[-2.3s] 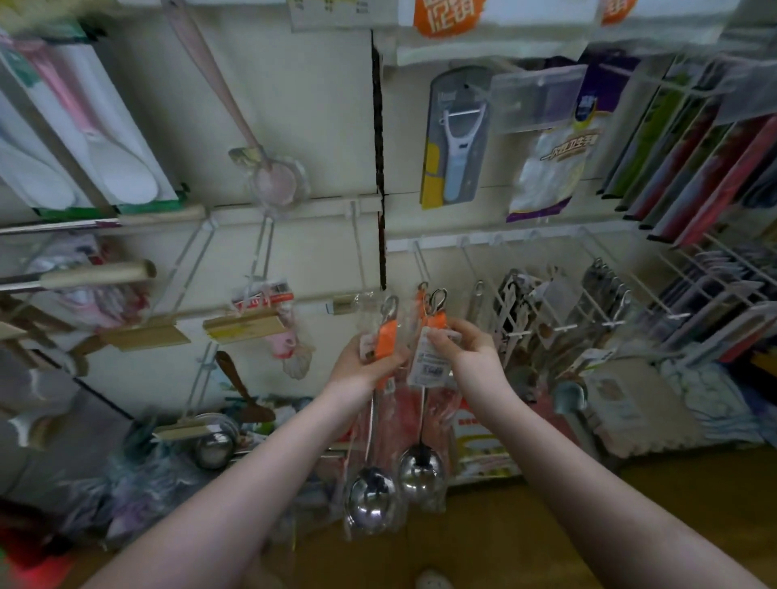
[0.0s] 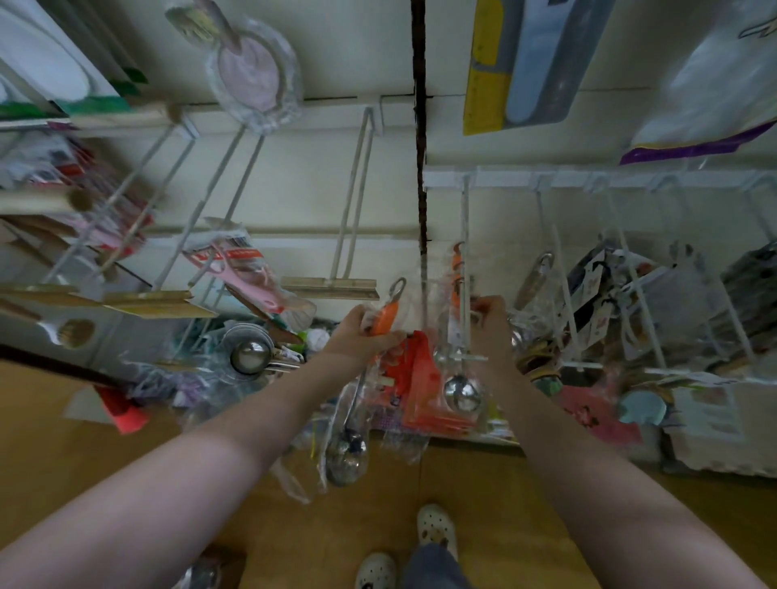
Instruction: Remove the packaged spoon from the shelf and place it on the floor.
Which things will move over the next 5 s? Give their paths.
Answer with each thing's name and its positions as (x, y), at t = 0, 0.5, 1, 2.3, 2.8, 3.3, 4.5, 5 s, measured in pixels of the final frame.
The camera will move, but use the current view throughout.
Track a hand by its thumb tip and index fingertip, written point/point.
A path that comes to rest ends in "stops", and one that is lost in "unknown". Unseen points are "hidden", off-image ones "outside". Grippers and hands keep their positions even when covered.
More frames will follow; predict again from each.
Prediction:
orange-handled ladle in plastic wrap: (459, 346) (451, 324) (451, 324) (451, 324) (451, 324) (451, 324) hidden hidden
orange-handled ladle in plastic wrap: (362, 386) (366, 393) (360, 460) (398, 503) (420, 489) (452, 448) (465, 363) (459, 317)
left hand: (403, 336)/(382, 322) (413, 345)/(397, 334) (413, 431)/(417, 414) (389, 375)/(439, 411) (376, 357)/(394, 370) (405, 355)/(402, 365) (429, 295)/(446, 326) (421, 281)/(448, 303)
right hand: (468, 307)/(470, 300) (461, 326)/(489, 296) (466, 399)/(480, 372) (397, 423)/(389, 439) (421, 404)/(416, 415) (445, 377)/(445, 382) (467, 308)/(476, 305) (464, 298)/(474, 298)

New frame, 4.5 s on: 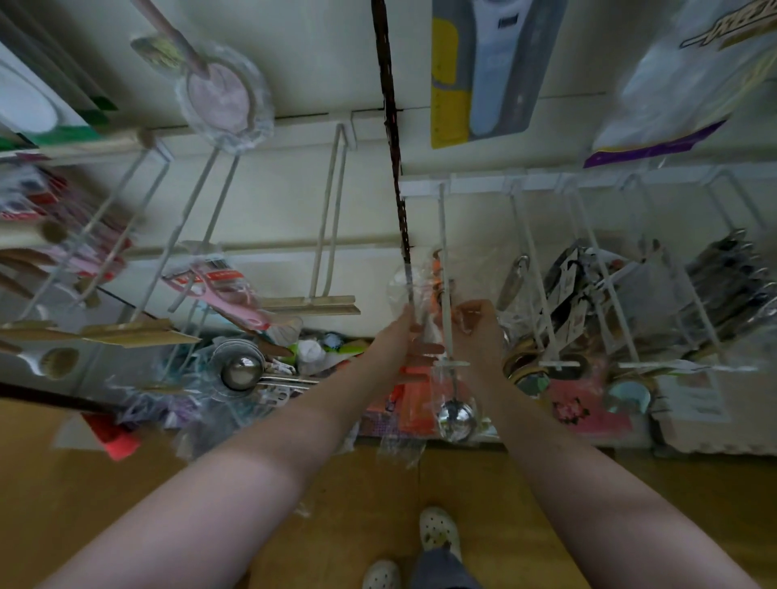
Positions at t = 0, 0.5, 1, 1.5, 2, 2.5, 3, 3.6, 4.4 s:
orange-handled ladle in plastic wrap: (452, 367) (443, 322) (430, 349) (430, 349) hidden hidden hidden hidden hidden
left hand: (411, 303)/(430, 332) (403, 291)/(431, 309) (345, 338)/(384, 359) (40, 546)/(108, 547) outside outside outside outside outside
right hand: (450, 313)/(458, 310) (446, 304)/(456, 303) (421, 354)/(428, 370) (154, 530)/(164, 543) outside outside outside outside outside

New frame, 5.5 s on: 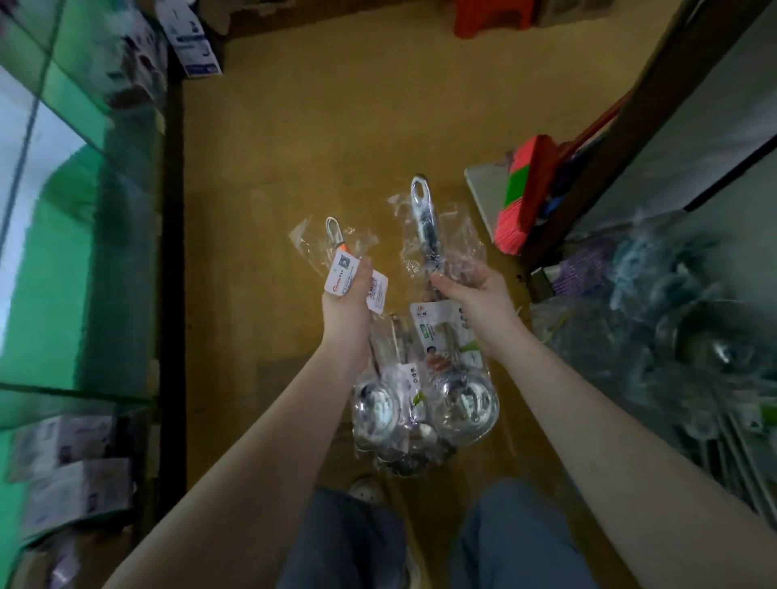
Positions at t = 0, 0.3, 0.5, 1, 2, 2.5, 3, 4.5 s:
orange-handled ladle in plastic wrap: (361, 338) (487, 218) hidden hidden hidden hidden hidden hidden
large all-steel ladle in plastic wrap: (446, 318) (548, 241) outside hidden hidden hidden hidden outside
left hand: (371, 260)/(368, 271) outside unknown
right hand: (430, 280)/(432, 263) (623, 78)/(617, 57) unknown

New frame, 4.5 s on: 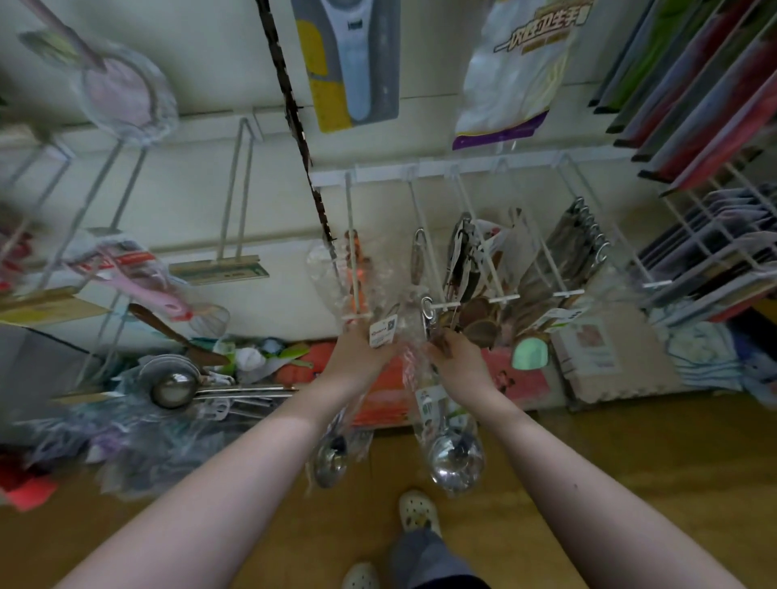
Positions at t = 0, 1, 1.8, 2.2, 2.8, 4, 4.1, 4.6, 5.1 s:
orange-handled ladle in plastic wrap: (354, 398) hidden (365, 378) (363, 416) (266, 486) (268, 494) (272, 488) (306, 457) (331, 428)
large all-steel ladle in plastic wrap: (439, 395) (431, 364) (425, 328) (421, 310) stops
right hand: (415, 336)/(420, 343) (425, 312)/(428, 325) unknown

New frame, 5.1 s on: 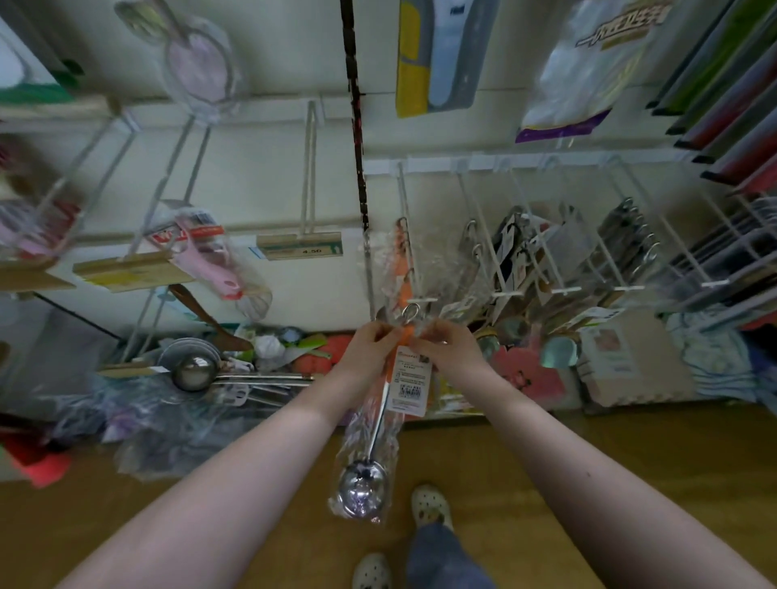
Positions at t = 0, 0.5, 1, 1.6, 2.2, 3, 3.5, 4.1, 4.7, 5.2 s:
orange-handled ladle in plastic wrap: (382, 410) (389, 399) (391, 357) (404, 311) (399, 314) stops
left hand: (402, 327)/(405, 338) (405, 317)/(408, 327) (400, 293)/(402, 301) (398, 272)/(391, 279) (378, 339)/(365, 334) outside outside outside outside outside
right hand: (409, 337)/(419, 343) (411, 326)/(424, 331) (423, 299)/(413, 299) (420, 276)/(411, 267) (423, 354)/(425, 326) outside outside outside outside outside

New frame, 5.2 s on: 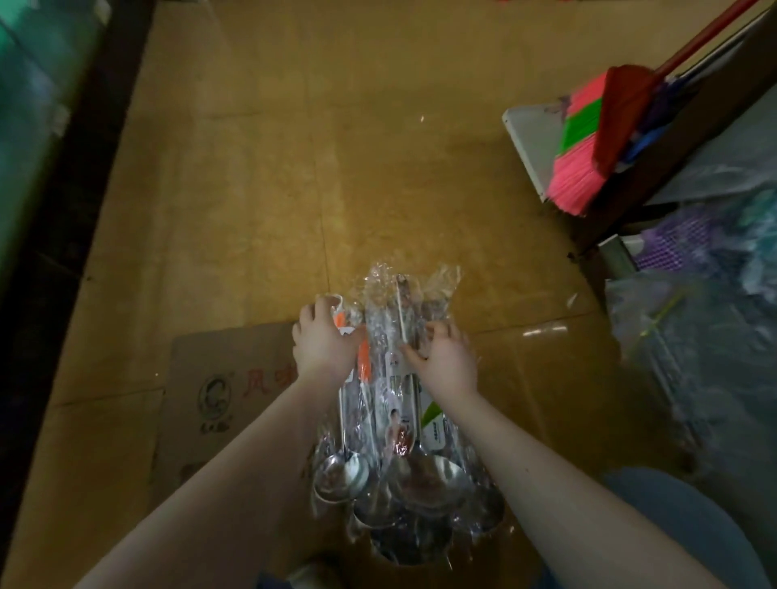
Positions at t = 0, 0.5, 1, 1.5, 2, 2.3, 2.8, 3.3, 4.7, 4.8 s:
orange-handled ladle in plastic wrap: (341, 403) (342, 406) (346, 402) (345, 390) (331, 333) hidden hidden hidden hidden hidden
large all-steel ladle in plastic wrap: (414, 398) (415, 401) (417, 384) (441, 374) (500, 327) hidden hidden hidden hidden hidden
left hand: (360, 322)/(332, 300) (356, 363)/(320, 344) (343, 364)/(331, 357) (360, 301)/(337, 322) (354, 156)/(352, 227) unknown
right hand: (400, 340)/(427, 326) (409, 345)/(407, 345) (389, 331)/(426, 300) (420, 271)/(428, 281) (538, 83)/(502, 160) unknown

